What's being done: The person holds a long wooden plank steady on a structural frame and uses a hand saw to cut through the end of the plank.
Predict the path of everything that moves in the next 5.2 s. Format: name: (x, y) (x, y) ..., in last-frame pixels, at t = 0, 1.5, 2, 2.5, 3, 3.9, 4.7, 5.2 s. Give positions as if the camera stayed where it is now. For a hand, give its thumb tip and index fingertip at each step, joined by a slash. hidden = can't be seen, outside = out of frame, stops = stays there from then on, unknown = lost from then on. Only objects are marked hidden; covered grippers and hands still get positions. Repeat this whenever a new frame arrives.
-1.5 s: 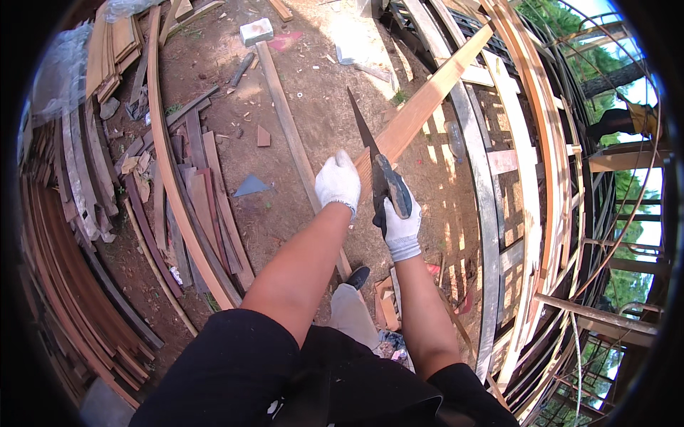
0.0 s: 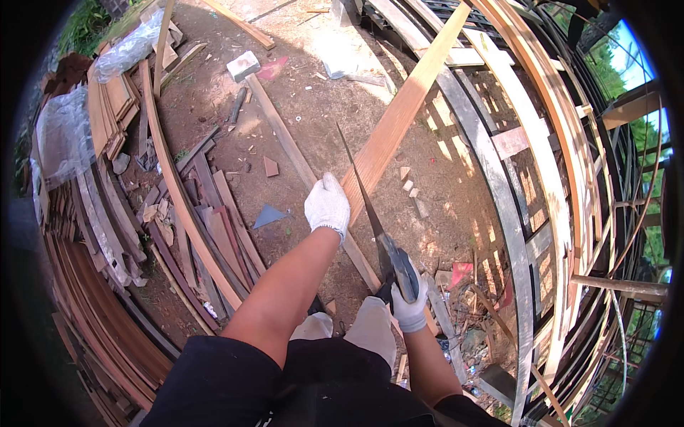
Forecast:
hand saw: (379, 233) (385, 279) (385, 291) (388, 286) (390, 289) (371, 226) (392, 209) (400, 244)
short wooden plank end piece: (351, 197) (326, 201) (329, 201) (324, 201) (326, 201) (343, 194) (355, 188) (353, 189)
left hand: (327, 170)/(328, 185) (314, 170)/(321, 181) (322, 170)/(320, 182) (320, 172)/(319, 181) (318, 169)/(320, 181) (322, 169)/(325, 183) (336, 174)/(341, 184) (336, 177)/(342, 185)
right hand: (394, 284)/(407, 253) (389, 319)/(402, 289) (389, 331)/(399, 303) (401, 318)/(414, 295) (400, 325)/(414, 298) (380, 280)/(392, 247) (413, 256)/(425, 238) (425, 293)/(426, 273)

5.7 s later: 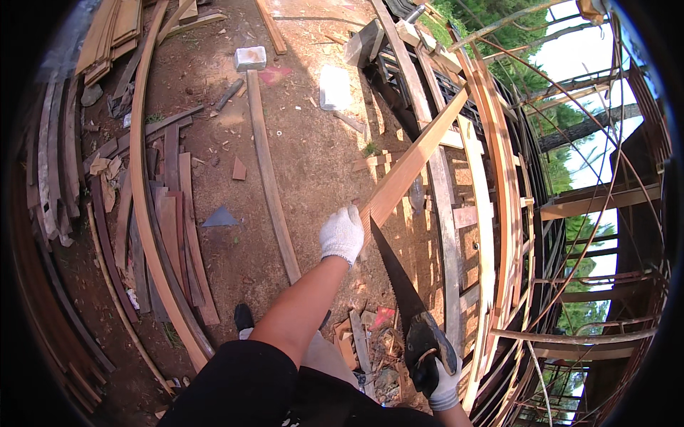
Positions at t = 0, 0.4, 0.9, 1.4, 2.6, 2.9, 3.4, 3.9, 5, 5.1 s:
hand saw: (411, 304) (385, 262) (381, 248) (379, 225) (385, 285) (371, 231) (371, 220) (366, 265) (365, 321) (366, 320)
short wooden plank end piece: (362, 226) (351, 219) (356, 220) (362, 223) (352, 226) (356, 230) (350, 221) (332, 220) (337, 225) (337, 224)
left hand: (355, 210)/(350, 216) (340, 201)/(337, 209) (345, 207)/(342, 213) (352, 207)/(349, 215) (343, 201)/(338, 208) (350, 213)/(345, 218) (351, 200)/(332, 212) (344, 195)/(320, 206) (345, 202)/(324, 213) (346, 202)/(325, 213)
right hand: (431, 346)/(431, 325) (400, 302)/(398, 289) (398, 282)/(398, 275) (388, 251)/(394, 243) (396, 329)/(402, 312) (375, 278)/(387, 260) (368, 253)/(378, 235) (355, 308)/(369, 283) (363, 355)/(376, 331) (364, 354)/(377, 330)

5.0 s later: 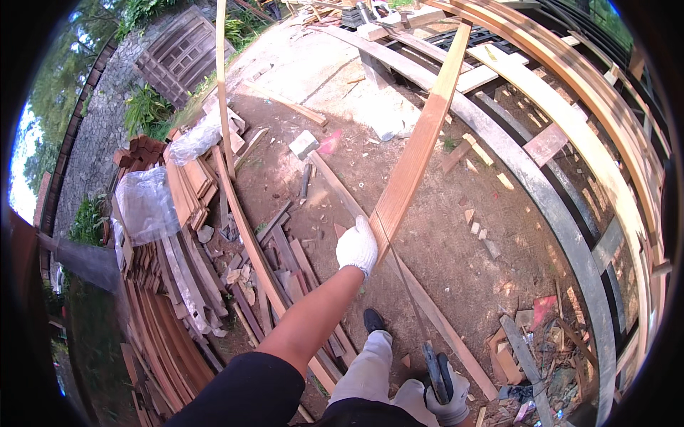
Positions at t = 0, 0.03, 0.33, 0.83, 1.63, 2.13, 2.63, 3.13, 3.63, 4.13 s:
hand saw: (423, 333) (424, 332) (392, 247) (394, 263) (404, 256) (398, 249) (398, 243) (395, 237) (392, 234) (393, 239)
right hand: (428, 374)/(438, 343) (428, 373)/(438, 342) (400, 302)/(413, 272) (407, 321)/(418, 291) (412, 312)/(422, 284) (409, 306)/(419, 277) (405, 303)/(414, 277) (406, 294)/(415, 268) stops

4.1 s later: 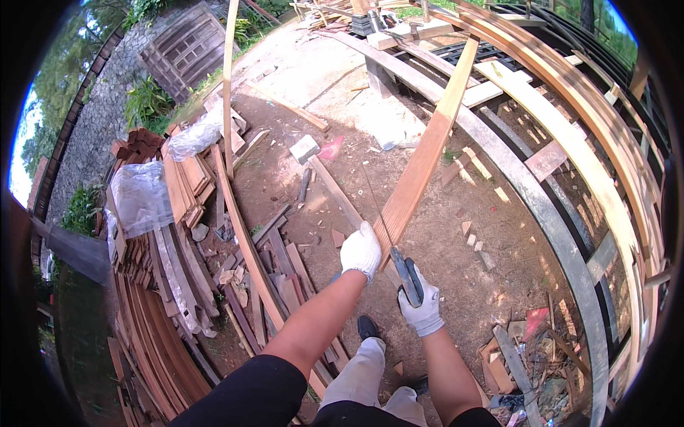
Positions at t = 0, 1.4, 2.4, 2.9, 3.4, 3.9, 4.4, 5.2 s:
hand saw: (393, 249) (414, 280) (418, 320) (422, 339) (424, 343) (418, 334) (417, 317) (422, 309)
short wooden plank end piece: (381, 244) (389, 240) (386, 243) (382, 239) (387, 247) (381, 246) (387, 246) (402, 253)
left hand: (366, 222)/(369, 239) (372, 222)/(377, 240) (371, 227)/(374, 238) (366, 221)/(370, 235) (368, 228)/(373, 242) (364, 228)/(372, 245) (368, 228)/(374, 243) (385, 232)/(391, 249)
right hand: (403, 301)/(413, 274) (422, 326)/(433, 297) (425, 365)/(434, 335) (425, 383)/(440, 353) (422, 386)/(436, 354) (421, 387)/(436, 352) (415, 367)/(431, 333) (424, 346)/(437, 314)

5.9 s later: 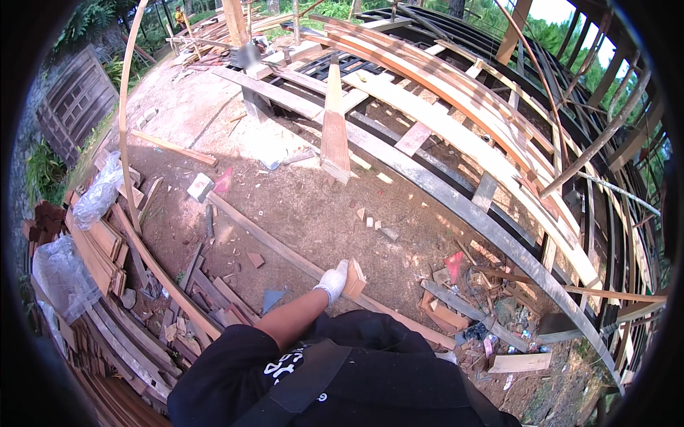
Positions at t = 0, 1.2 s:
short wooden plank end piece: (354, 280) (364, 289)
left hand: (327, 265)/(323, 277) (358, 284)/(362, 287)
right hand: (417, 353)/(421, 353) (371, 299)/(374, 276)

